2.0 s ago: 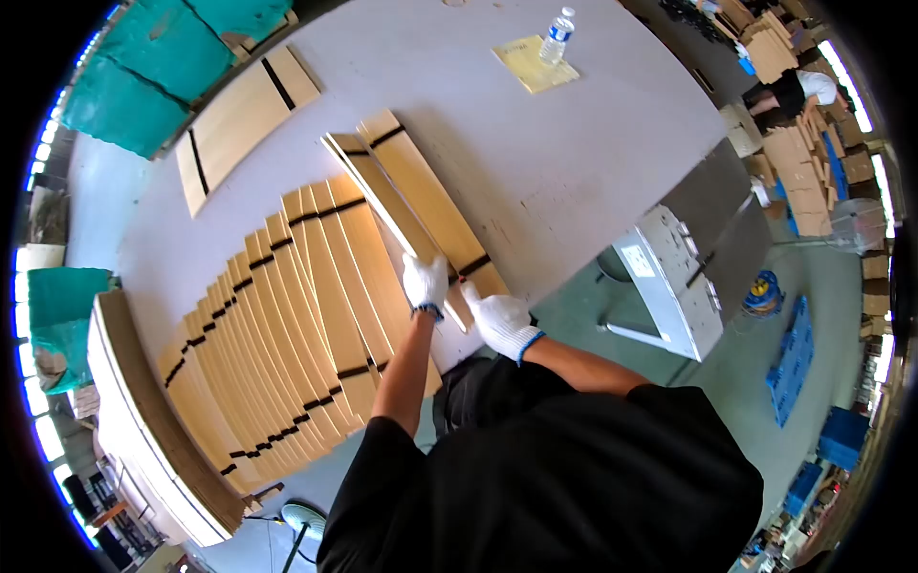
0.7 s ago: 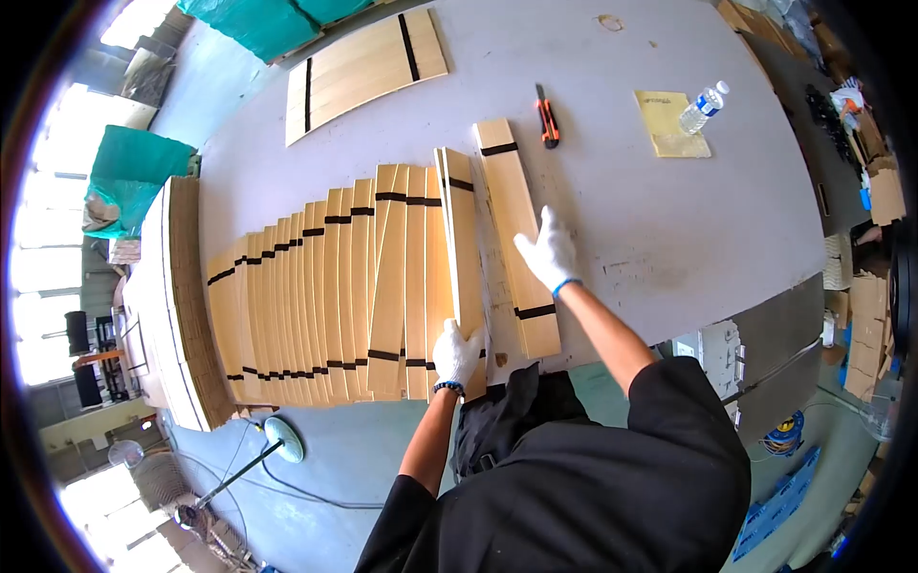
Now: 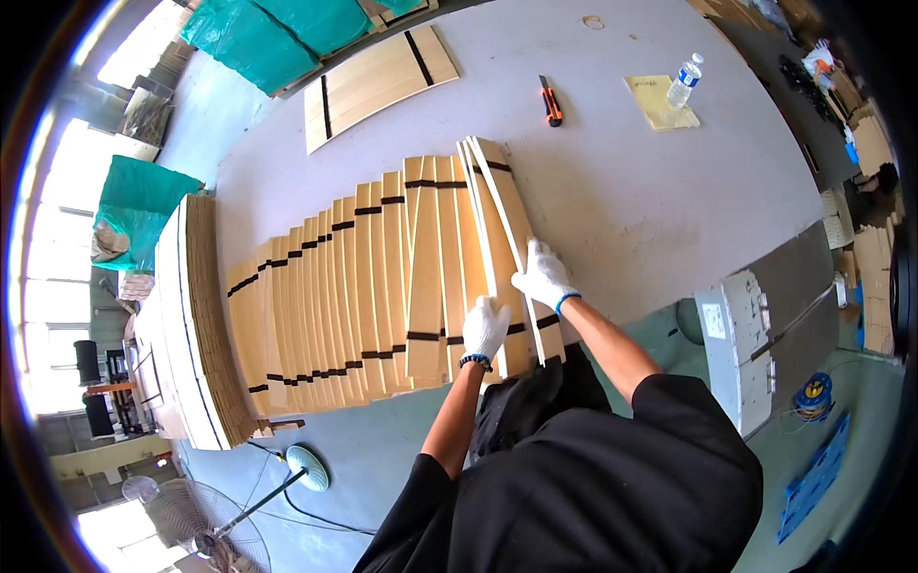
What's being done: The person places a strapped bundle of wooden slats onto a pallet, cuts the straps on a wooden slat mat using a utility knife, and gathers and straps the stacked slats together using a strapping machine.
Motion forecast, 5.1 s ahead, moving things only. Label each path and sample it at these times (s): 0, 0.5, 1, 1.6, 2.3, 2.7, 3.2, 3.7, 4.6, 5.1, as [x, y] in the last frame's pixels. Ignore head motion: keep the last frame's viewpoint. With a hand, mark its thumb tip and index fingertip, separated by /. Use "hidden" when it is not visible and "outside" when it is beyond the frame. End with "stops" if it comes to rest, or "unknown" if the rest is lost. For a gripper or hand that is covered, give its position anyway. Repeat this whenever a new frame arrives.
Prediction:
bundle of wooden slats: [384, 279] [361, 301] [357, 301] [324, 300] [340, 294] [366, 284] [411, 280] [482, 271] [470, 266] [481, 273]
left hand: [506, 307]/[490, 308] [402, 408]/[401, 411] [308, 411]/[310, 414] [235, 345]/[231, 356] [258, 327]/[265, 339] [293, 310]/[308, 317] [379, 308]/[358, 324] [455, 308]/[435, 317] [468, 309]/[431, 309] [472, 313]/[427, 311]
right hand: [519, 275]/[535, 238] [498, 268]/[529, 251] [498, 258]/[529, 253] [509, 236]/[544, 247] [502, 243]/[540, 250] [492, 246]/[525, 250] [478, 255]/[496, 252] [542, 240]/[566, 223] [525, 260]/[555, 218] [524, 247]/[558, 212]

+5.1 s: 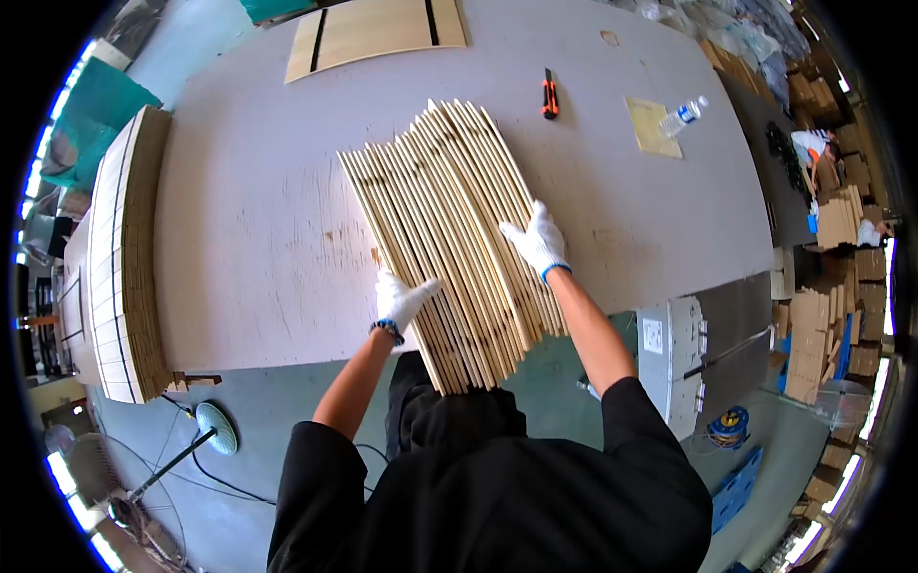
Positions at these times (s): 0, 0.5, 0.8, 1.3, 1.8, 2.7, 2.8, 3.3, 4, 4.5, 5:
bundle of wooden slats: [453, 244] [456, 249] [465, 233] [580, 186] [637, 214] [744, 352] [743, 356] [740, 376] [737, 378] [738, 382] [739, 373]
left hand: [437, 283]/[385, 273] [432, 280]/[385, 275] [417, 253]/[406, 262] [527, 188]/[518, 213] [600, 210]/[582, 238] [732, 385]/[711, 405] [731, 390]/[711, 408] [723, 388]/[701, 398] [725, 383]/[705, 399] [726, 382]/[703, 390] [725, 387]/[707, 399]
right hand: [504, 226]/[543, 200] [508, 275]/[550, 228] [523, 211]/[546, 210] [586, 112]/[603, 121] [638, 131]/[647, 133] [766, 329]/[768, 333] [764, 336]/[768, 340] [768, 342]/[769, 347] [769, 341]/[767, 346] [764, 351]/[765, 338] [759, 352]/[764, 337]

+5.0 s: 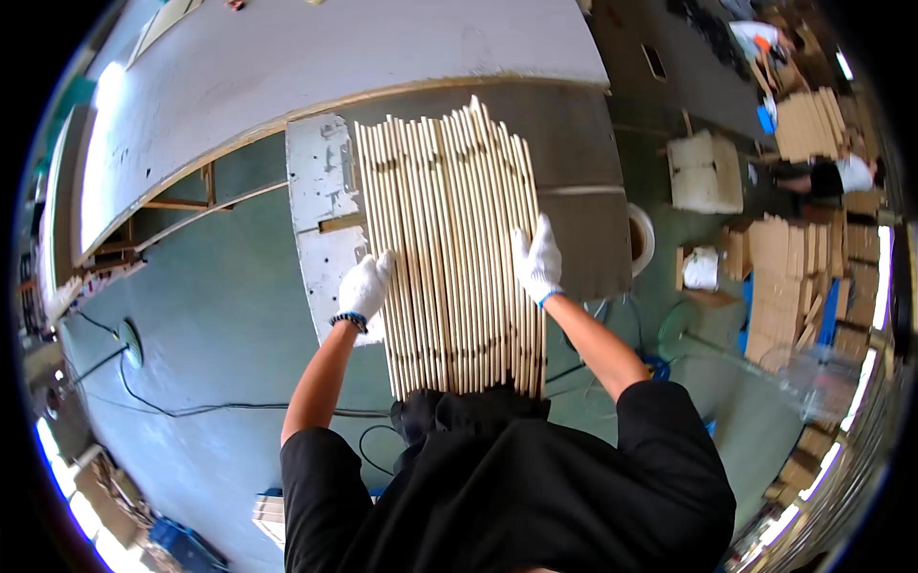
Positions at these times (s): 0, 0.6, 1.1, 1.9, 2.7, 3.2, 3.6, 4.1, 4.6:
bundle of wooden slats: [452, 251] [450, 205] [458, 213] [455, 210] [447, 219] [442, 211] [443, 214] [449, 210] [448, 205]
left hand: [389, 255]/[376, 273] [384, 218]/[372, 237] [391, 250]/[371, 260] [396, 308]/[379, 317] [399, 305]/[376, 324] [392, 295]/[371, 315] [396, 294]/[376, 310] [394, 294]/[379, 312] [396, 293]/[383, 305]
right hand: [518, 232]/[544, 215] [512, 163]/[535, 152] [535, 220]/[541, 215] [536, 245]/[540, 227] [538, 243]/[552, 244] [541, 245]/[551, 243] [538, 244]/[549, 245] [541, 245]/[543, 247] [588, 199]/[585, 200]

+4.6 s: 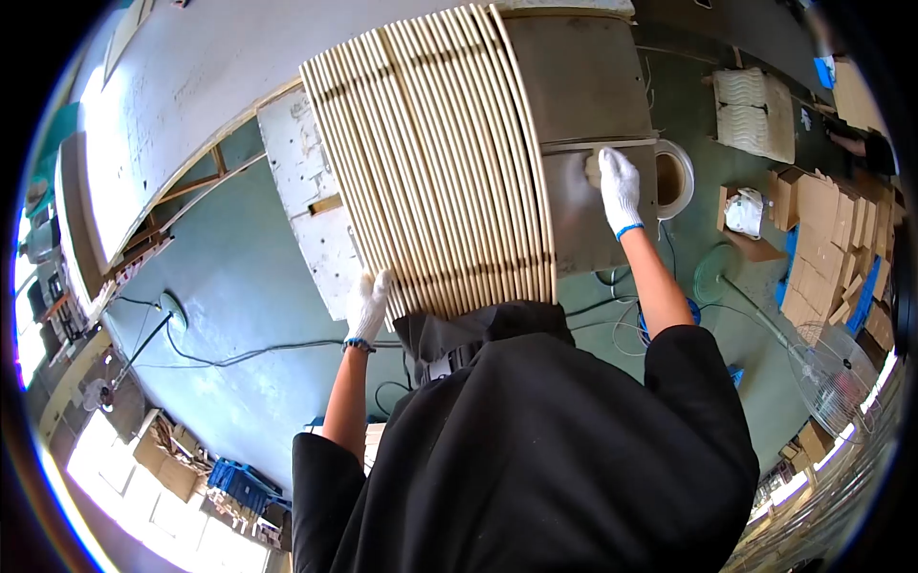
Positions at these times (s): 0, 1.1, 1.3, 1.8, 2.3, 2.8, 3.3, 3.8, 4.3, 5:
bundle of wooden slats: [438, 165] [427, 180] [414, 177] [383, 197] [375, 194] [371, 206] [371, 201] [377, 194] [378, 191] [374, 201]
white plastic strap: [595, 145] [336, 162] [401, 240] [384, 233] [378, 237] [338, 221] [361, 209] [365, 208] [384, 200] [386, 188]
left hand: [386, 270]/[379, 278] [388, 272]/[377, 283] [383, 273]/[375, 272] [360, 282]/[351, 276] [312, 283]/[314, 284] [267, 241]/[270, 230] [292, 219]/[295, 213] [297, 217]/[302, 214] [315, 211]/[321, 206] [315, 238]/[323, 239]
right hand: [604, 151]/[603, 149] [368, 167]/[368, 182] [356, 265]/[359, 266] [353, 251]/[355, 248] [351, 260]/[321, 252] [359, 313]/[352, 307] [360, 311]/[353, 305] stops

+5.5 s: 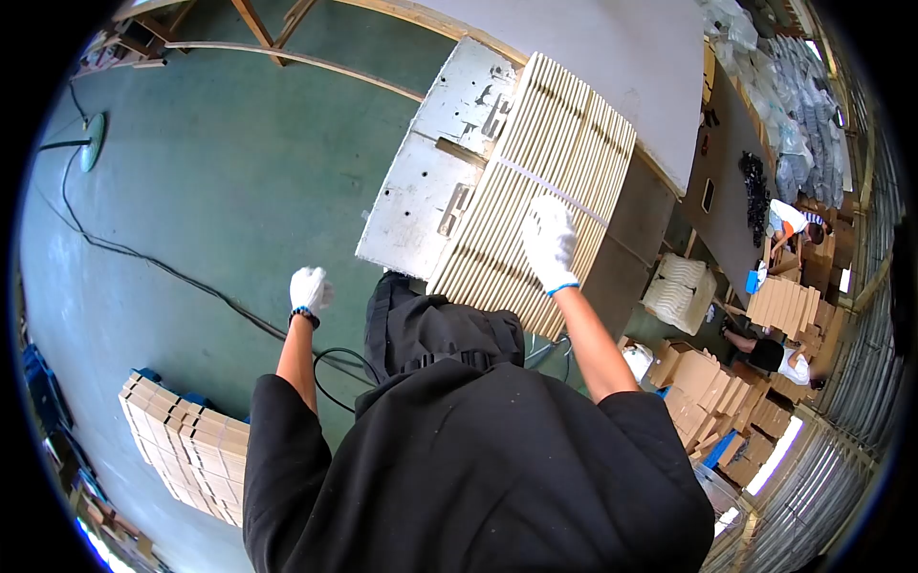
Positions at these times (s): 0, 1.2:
left hand: [322, 270]/[322, 275] [354, 284]/[353, 295]
right hand: [530, 219]/[534, 204] [539, 213]/[554, 190]

